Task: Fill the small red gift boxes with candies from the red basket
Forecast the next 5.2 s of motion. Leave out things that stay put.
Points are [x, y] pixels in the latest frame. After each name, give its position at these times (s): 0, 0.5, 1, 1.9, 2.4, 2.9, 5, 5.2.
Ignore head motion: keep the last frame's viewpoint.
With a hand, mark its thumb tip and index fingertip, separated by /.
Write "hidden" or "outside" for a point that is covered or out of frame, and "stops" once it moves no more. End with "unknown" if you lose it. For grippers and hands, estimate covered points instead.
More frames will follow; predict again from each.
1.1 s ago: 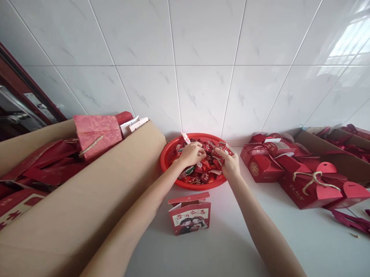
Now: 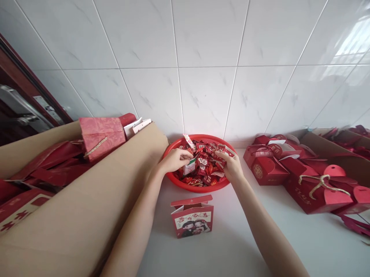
handful of red wrapped candies: [221, 154] [217, 157] [216, 157] stops
left hand: [191, 162]/[194, 159] [207, 153]/[209, 150] [189, 152]/[189, 151] [203, 151]/[205, 150] [189, 152]/[189, 155] unknown
right hand: [215, 151]/[216, 149] [210, 157]/[209, 147] [208, 157]/[209, 151] [207, 159]/[208, 151] [205, 162]/[205, 154] [206, 161]/[205, 153] stops

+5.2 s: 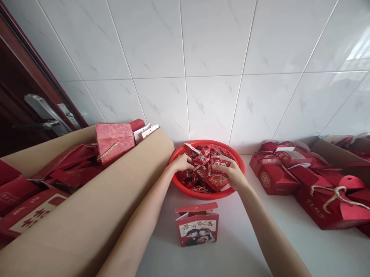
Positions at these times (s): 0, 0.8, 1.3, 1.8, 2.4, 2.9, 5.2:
left hand: [191, 169]/[193, 169] [183, 160]/[188, 158] [194, 163]/[195, 164] [204, 157]/[206, 153] [207, 168]/[208, 159] [201, 161]/[200, 164] unknown
right hand: [212, 165]/[212, 159] [212, 166]/[212, 159] [214, 165]/[214, 159] [214, 162]/[213, 158] [214, 162]/[213, 159] [214, 161]/[213, 157] [217, 159]/[216, 157]

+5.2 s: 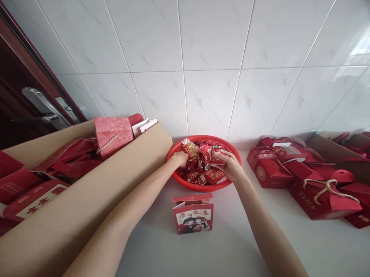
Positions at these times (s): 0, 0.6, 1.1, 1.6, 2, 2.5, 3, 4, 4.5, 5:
handful of red wrapped candies: [215, 155] [214, 156] [214, 157] [215, 156] [213, 156] [213, 157] [211, 163] [206, 189] [205, 196] [207, 189]
right hand: [213, 153]/[212, 151] [212, 153]/[212, 151] [212, 154]/[213, 152] [213, 154]/[212, 153] [209, 156]/[208, 154] [213, 155]/[211, 147] [208, 165]/[207, 152] [202, 199]/[193, 183] [201, 204]/[188, 193] [195, 203]/[196, 190]

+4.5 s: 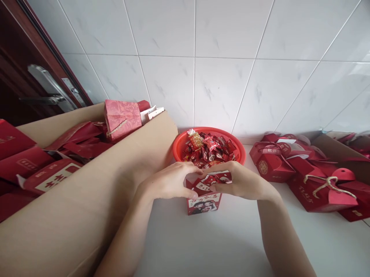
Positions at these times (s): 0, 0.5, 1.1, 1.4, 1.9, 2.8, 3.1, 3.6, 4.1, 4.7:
handful of red wrapped candies: [213, 181] [215, 175] [224, 235] [221, 240] [214, 193] [205, 190] hidden hidden hidden hidden
left hand: [199, 197]/[204, 174] [198, 198]/[203, 173] [199, 197]/[203, 175] [199, 199]/[205, 176] [199, 208]/[213, 182] [199, 205]/[210, 179] [198, 207]/[212, 177] [197, 179]/[209, 174] [198, 181]/[197, 183] [195, 179]/[199, 182]
right hand: [209, 188]/[197, 177] [204, 186]/[204, 176] [219, 235]/[214, 229] [230, 256]/[220, 249] [212, 198]/[202, 194] [205, 187]/[205, 188] [210, 182]/[212, 188] [213, 185]/[213, 177] [218, 184]/[214, 183] [216, 182]/[212, 183]

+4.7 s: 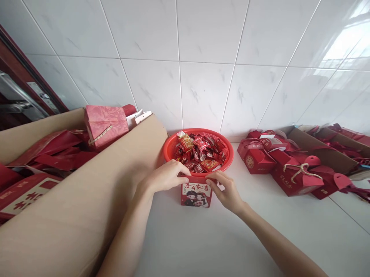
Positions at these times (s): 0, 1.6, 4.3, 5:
red gift box with couple picture: [197, 192] [335, 203] stops
left hand: [188, 179]/[192, 183] [196, 170]/[200, 166] unknown
right hand: [208, 180]/[205, 182] [296, 157]/[291, 156] [209, 148]/[202, 148] [220, 188]/[209, 175]

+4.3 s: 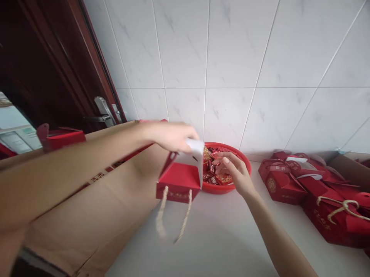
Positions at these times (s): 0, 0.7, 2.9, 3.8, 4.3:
red gift box with rope handle: hidden [208, 213] [211, 217] stops
right hand: [220, 158]/[215, 158] [228, 199]/[219, 184] [228, 225]/[217, 195] [240, 176]/[233, 178] [238, 173]/[232, 173]

